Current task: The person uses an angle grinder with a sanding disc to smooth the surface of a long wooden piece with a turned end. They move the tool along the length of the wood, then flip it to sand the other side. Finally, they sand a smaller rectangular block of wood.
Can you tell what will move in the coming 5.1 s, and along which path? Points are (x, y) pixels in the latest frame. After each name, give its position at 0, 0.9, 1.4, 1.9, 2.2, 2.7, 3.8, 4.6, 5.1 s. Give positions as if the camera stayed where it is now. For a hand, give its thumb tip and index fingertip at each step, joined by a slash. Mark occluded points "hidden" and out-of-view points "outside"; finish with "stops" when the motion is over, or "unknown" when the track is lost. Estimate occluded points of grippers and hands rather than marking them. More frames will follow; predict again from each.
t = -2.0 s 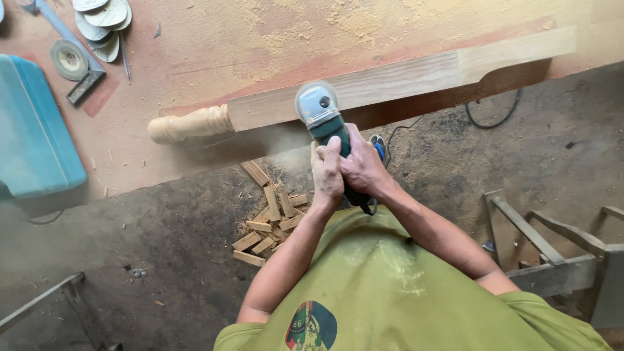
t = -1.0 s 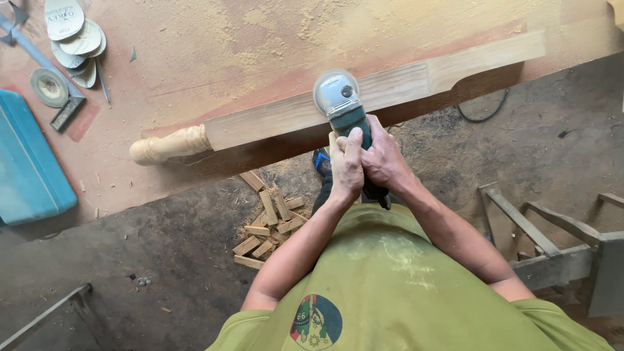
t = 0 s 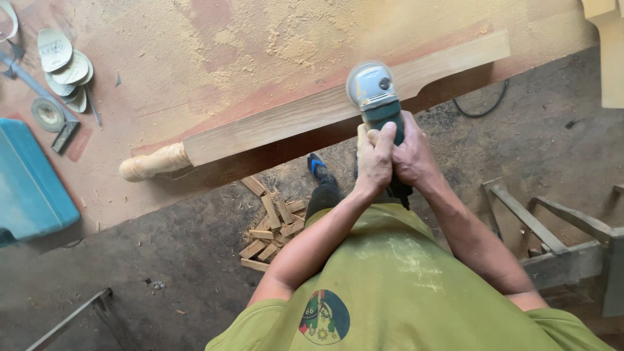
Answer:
green and silver angle grinder: (385, 125) (285, 155) (245, 166) (209, 177) (194, 184) (197, 183) (210, 188) (237, 184) (256, 179)
left hand: (391, 124)/(382, 132) (282, 157)/(285, 158) (241, 167)/(249, 168) (204, 178)/(216, 178) (186, 185)/(200, 185) (192, 183)/(205, 184) (205, 191)/(216, 189) (235, 186)/(242, 187) (257, 183)/(261, 182)
right hand: (371, 131)/(381, 116) (274, 162)/(291, 151) (233, 175)/(251, 161) (198, 186)/(215, 171) (183, 192)/(199, 176) (182, 194)/(200, 179) (198, 201)/(214, 186) (224, 194)/(241, 183) (243, 190)/(259, 181)

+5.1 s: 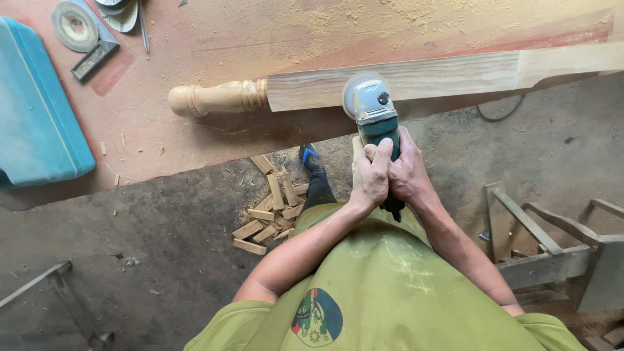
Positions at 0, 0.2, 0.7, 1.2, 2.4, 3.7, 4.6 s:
green and silver angle grinder: (380, 137) (390, 134) (368, 122) (308, 124) (337, 122) (439, 112) (503, 110)
left hand: (386, 140)/(376, 142) (398, 137)/(386, 140) (372, 124)/(363, 127) (311, 124)/(308, 130) (342, 123)/(336, 126) (447, 113)/(431, 122) (509, 115)/(488, 122)
right hand: (369, 146)/(380, 139) (376, 143)/(391, 135) (354, 129)/(367, 122) (294, 132)/(309, 116) (327, 131)/(339, 115) (437, 117)/(440, 103) (507, 113)/(503, 106)

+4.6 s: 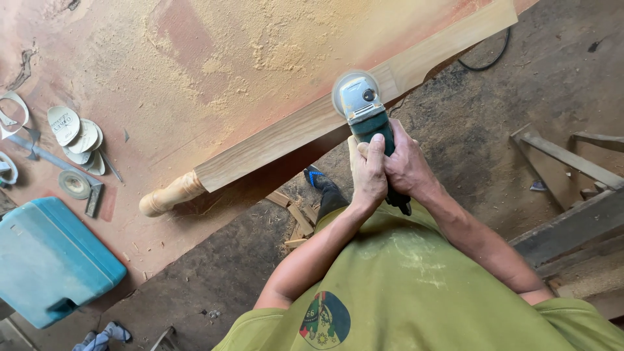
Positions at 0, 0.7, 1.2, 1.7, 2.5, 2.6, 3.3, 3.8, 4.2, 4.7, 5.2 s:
green and silver angle grinder: (373, 134) (481, 113) (543, 143) (479, 179) (452, 189) (452, 186) (350, 147) (280, 170) (272, 174) (250, 185) (222, 205)
long wooden post with turned end: (319, 119) (319, 119) (315, 131) (313, 97) (308, 112) (305, 109) (300, 118) stops
left hand: (380, 136)/(373, 143) (350, 133)/(310, 91) (304, 149)/(303, 137) (314, 126)/(290, 98) (304, 141)/(298, 100) (307, 140)/(289, 98) (307, 153)/(251, 133) (286, 170)/(289, 165) (278, 174)/(281, 170) (253, 188)/(259, 183) (222, 208)/(232, 202)
right hand: (368, 140)/(375, 128) (458, 118)/(467, 100) (535, 145)/(533, 125) (461, 181)/(464, 167) (418, 193)/(435, 173) (421, 189)/(436, 172) (330, 162)/(343, 143) (270, 176)/(280, 164) (258, 186)/(268, 172) (238, 198)/(254, 182) (213, 218)/(225, 200)

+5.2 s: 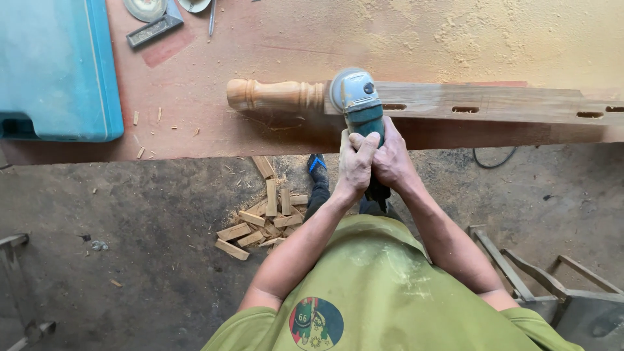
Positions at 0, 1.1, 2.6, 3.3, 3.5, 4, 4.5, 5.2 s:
green and silver angle grinder: (367, 129) (372, 136) (416, 133) (455, 138) (469, 140) (418, 131) (369, 123) (412, 129)
left hand: (376, 131)/(367, 132) (382, 143)/(371, 142) (425, 139)/(411, 138) (463, 145)/(447, 144) (479, 147)/(459, 145) (426, 135)/(413, 136) (379, 128)/(369, 131) (421, 134)/(408, 134)
right hand: (353, 135)/(365, 126) (360, 146)/(372, 133) (410, 137)/(417, 126) (449, 142)/(455, 133) (461, 142)/(468, 135) (414, 135)/(420, 125) (366, 129)/(372, 121) (409, 133)/(413, 122)

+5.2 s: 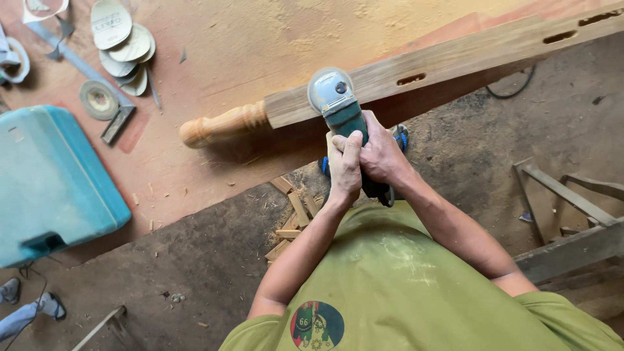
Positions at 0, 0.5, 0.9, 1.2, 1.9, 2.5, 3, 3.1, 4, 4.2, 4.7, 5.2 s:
green and silver angle grinder: (348, 128) (420, 104) (464, 93) (494, 83) (571, 64) (568, 65) (488, 86) (475, 90) (380, 115) (375, 117) (439, 104) (424, 107)
left hand: (357, 129)/(352, 131) (432, 106)/(420, 111) (475, 99)/(455, 103) (504, 89)/(483, 94) (584, 69)/(554, 76) (579, 71)/(545, 82) (500, 90)/(478, 97) (485, 94)/(465, 101) (389, 115)/(381, 121) (385, 117)/(377, 123) (451, 107)/(435, 111) (434, 114)/(420, 116)
right hand: (342, 136)/(347, 121) (420, 112)/(420, 96) (466, 98)/(465, 84) (498, 90)/(495, 76) (571, 66)/(571, 60) (570, 69)/(566, 60) (485, 90)/(487, 80) (470, 94)/(475, 83) (375, 125)/(379, 108) (372, 126)/(375, 111) (428, 115)/(437, 101) (419, 121)/(424, 102)

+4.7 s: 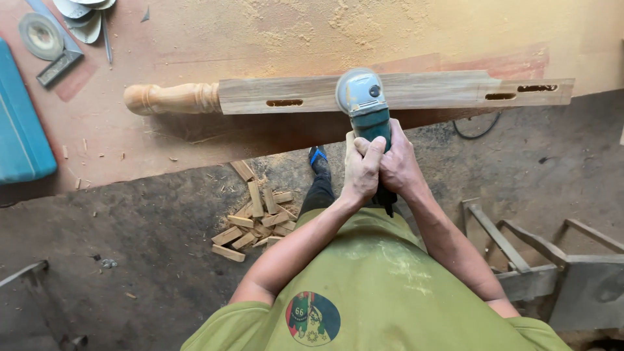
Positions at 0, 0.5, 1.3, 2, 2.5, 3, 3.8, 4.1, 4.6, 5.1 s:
green and silver angle grinder: (372, 132) (358, 131) (487, 130) (498, 131) (513, 128) (563, 130) (593, 129) (569, 132) (522, 134) (560, 133)
left hand: (380, 137)/(370, 137) (365, 140)/(356, 138) (494, 135)/(476, 135) (505, 141)/(485, 140) (512, 137)/(495, 140) (561, 138)/(538, 141) (596, 140)/(572, 139) (572, 142)/(548, 141) (528, 143)/(505, 144) (564, 147)/(536, 142)
right hand: (358, 139)/(373, 128) (348, 143)/(360, 125) (490, 138)/(493, 127) (497, 142)/(494, 126) (520, 138)/(516, 124) (575, 136)/(569, 126) (603, 136)/(596, 121) (577, 140)/(571, 129) (527, 143)/(525, 132) (565, 137)/(565, 130)

